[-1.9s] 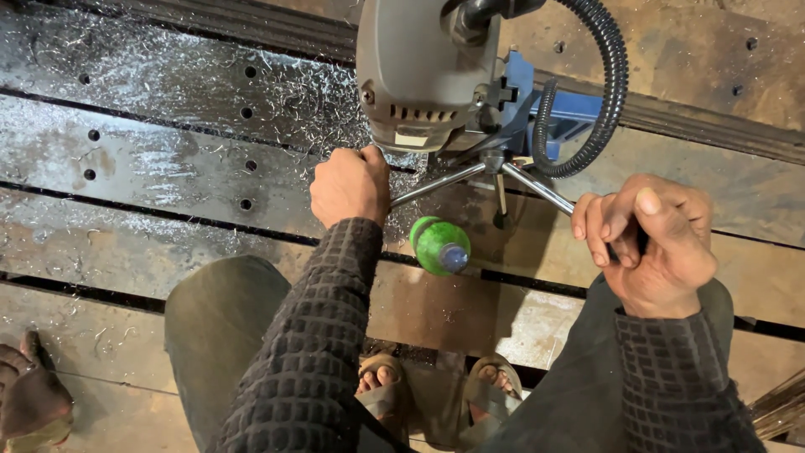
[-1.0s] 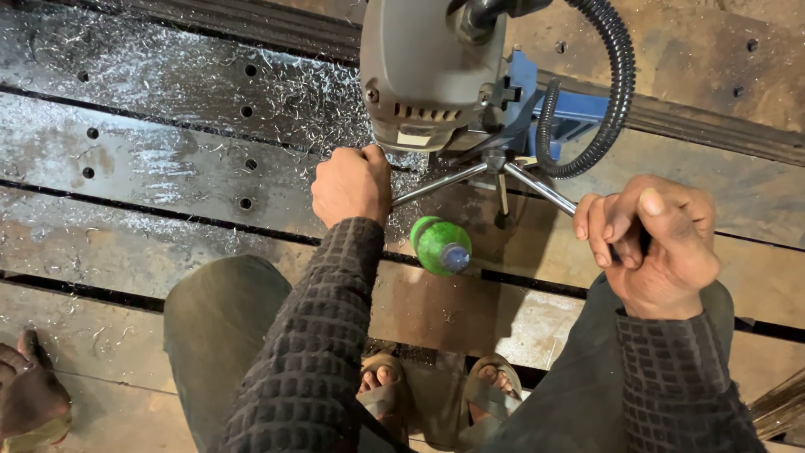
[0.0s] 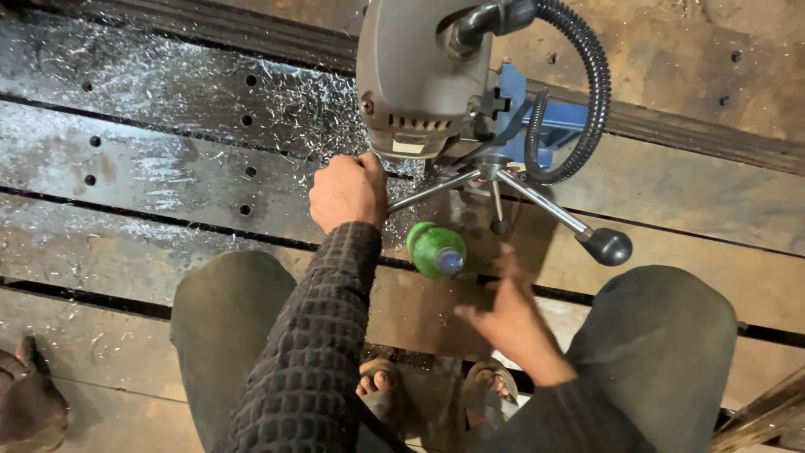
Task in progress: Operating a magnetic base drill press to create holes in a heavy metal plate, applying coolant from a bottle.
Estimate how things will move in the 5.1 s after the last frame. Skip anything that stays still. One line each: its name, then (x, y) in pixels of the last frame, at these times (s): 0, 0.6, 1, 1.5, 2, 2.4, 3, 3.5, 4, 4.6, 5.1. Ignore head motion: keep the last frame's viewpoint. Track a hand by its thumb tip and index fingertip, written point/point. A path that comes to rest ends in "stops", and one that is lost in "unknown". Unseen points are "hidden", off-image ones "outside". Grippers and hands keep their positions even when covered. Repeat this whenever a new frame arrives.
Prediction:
green plastic bottle: (436, 250) (423, 245) (411, 273) (411, 276) (412, 274) (412, 274) (412, 275) (415, 278) (416, 282) (425, 282) (423, 281)
left hand: (362, 156)/(354, 178) (361, 155)/(353, 177) (363, 154)/(355, 174) (364, 153)/(355, 174) (365, 154)/(356, 175) (364, 153)/(357, 171) (364, 153)/(358, 171) (366, 150)/(358, 169) (359, 143)/(357, 161) stops
right hand: (466, 304)/(508, 244) (406, 265)/(433, 231) (402, 260)/(403, 259) (404, 258)/(403, 266) (405, 255)/(403, 262) (404, 258)/(400, 267) (404, 258)/(402, 260) (405, 264)/(406, 262) (405, 265)/(410, 266) (413, 269)/(412, 265) (412, 269)/(413, 262)

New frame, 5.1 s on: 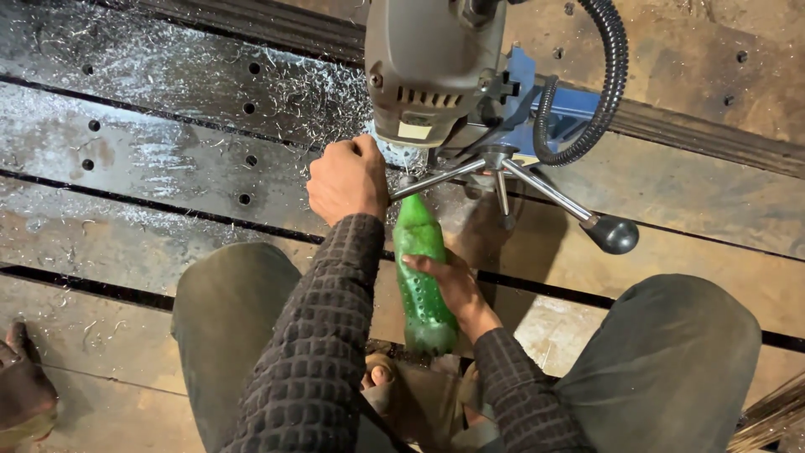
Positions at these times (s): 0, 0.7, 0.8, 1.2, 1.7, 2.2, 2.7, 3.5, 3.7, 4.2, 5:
green plastic bottle: (423, 272) (434, 257) stops
right hand: (412, 259)/(413, 255) (414, 286)/(447, 247) (417, 288)/(440, 245) (418, 279)/(457, 236) (630, 236)/(640, 209) (603, 184)/(597, 245) (602, 181)/(597, 250) (602, 186)/(600, 249) (604, 185)/(599, 250) (602, 189)/(599, 253) (599, 192)/(595, 255)

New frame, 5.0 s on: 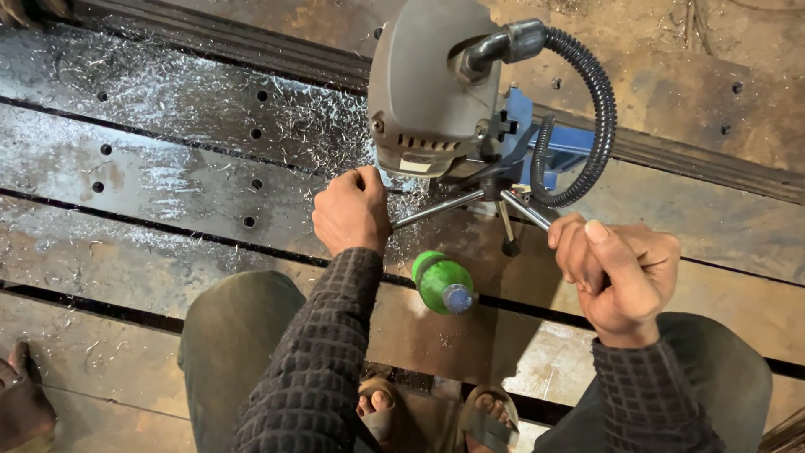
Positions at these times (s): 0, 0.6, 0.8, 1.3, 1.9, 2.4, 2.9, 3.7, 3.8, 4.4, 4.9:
green plastic bottle: (443, 283) (443, 283) (443, 283) (443, 283) (443, 283) (443, 283) (442, 283) (426, 327) stops
right hand: (602, 231)/(598, 291) (602, 232)/(599, 293) (598, 233)/(599, 291) (601, 233)/(605, 291) (598, 233)/(597, 292) (617, 294)/(600, 286) (417, 307)/(464, 265) (425, 283)/(411, 294) stops

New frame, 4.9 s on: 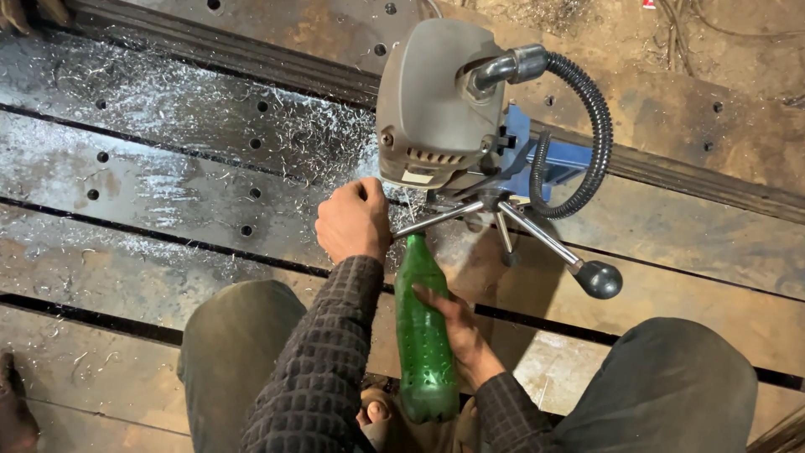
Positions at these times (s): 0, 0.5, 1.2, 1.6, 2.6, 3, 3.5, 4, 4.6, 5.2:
green plastic bottle: (424, 330) (423, 331) (423, 331) (429, 297) stops
right hand: (425, 293)/(409, 306) (421, 293)/(409, 306) (422, 294)/(413, 309) (416, 304)/(433, 283) (510, 311)/(507, 281) (631, 261)/(583, 292) (598, 249)/(608, 300) (601, 252)/(610, 305) stops

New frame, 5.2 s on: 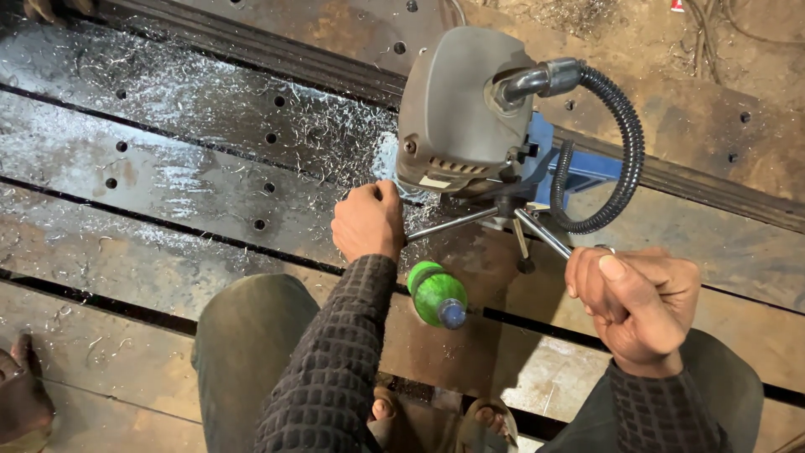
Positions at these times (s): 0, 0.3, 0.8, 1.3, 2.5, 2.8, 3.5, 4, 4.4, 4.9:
three-spoke drill feed handle with black knobs: (506, 208) (507, 208) (505, 208) (506, 208) (507, 211) (506, 211) (508, 208) (497, 207) (489, 198) (490, 207)
left hand: (384, 180)/(383, 193) (383, 180)/(382, 193) (384, 180)/(382, 194) (383, 181)/(383, 193) (423, 244)/(406, 246) (427, 245)/(413, 247) (424, 260)/(410, 249) (416, 252)/(400, 247) (404, 228)/(397, 235) (420, 241)/(409, 234)
right hand: (617, 264)/(621, 319) (618, 267)/(624, 320) (616, 267)/(622, 320) (619, 268)/(621, 322) (613, 279)/(632, 323) (615, 274)/(630, 320) (588, 290)/(625, 310) (578, 309)/(591, 325) (553, 277)/(581, 293) (569, 275)/(583, 312)

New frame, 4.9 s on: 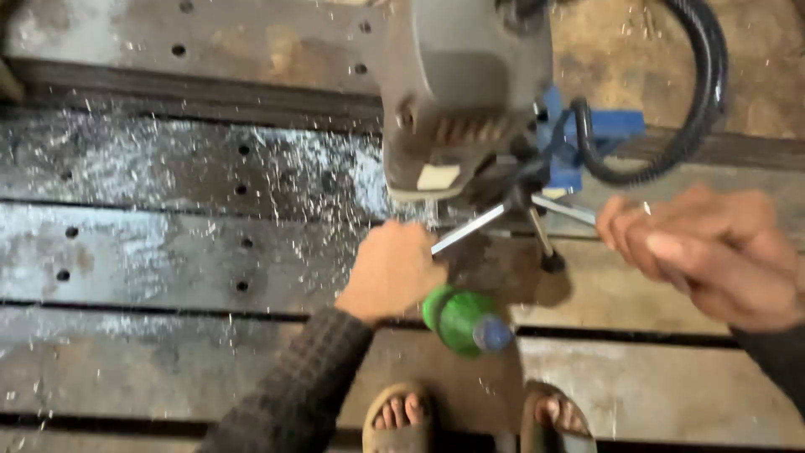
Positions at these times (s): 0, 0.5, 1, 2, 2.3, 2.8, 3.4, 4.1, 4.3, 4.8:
three-spoke drill feed handle with black knobs: (518, 199) (517, 219) (529, 210) (521, 221) (519, 221) (520, 213) (523, 216) (530, 223) stops
left hand: (439, 265)/(424, 261) (432, 257)/(422, 253) (440, 251)/(424, 250) (435, 247)/(426, 244) (436, 252)/(427, 247) (439, 254)/(421, 254) (426, 264)/(413, 265) (449, 272)/(433, 271) (446, 271)/(433, 270) (450, 275)/(429, 281)
right hand: (664, 245)/(689, 292) (648, 250)/(666, 293) (657, 239)/(683, 288) (650, 244)/(687, 292) (639, 239)/(670, 287) (639, 235)/(663, 286) (646, 245)/(683, 292) (655, 257)/(686, 306) stops

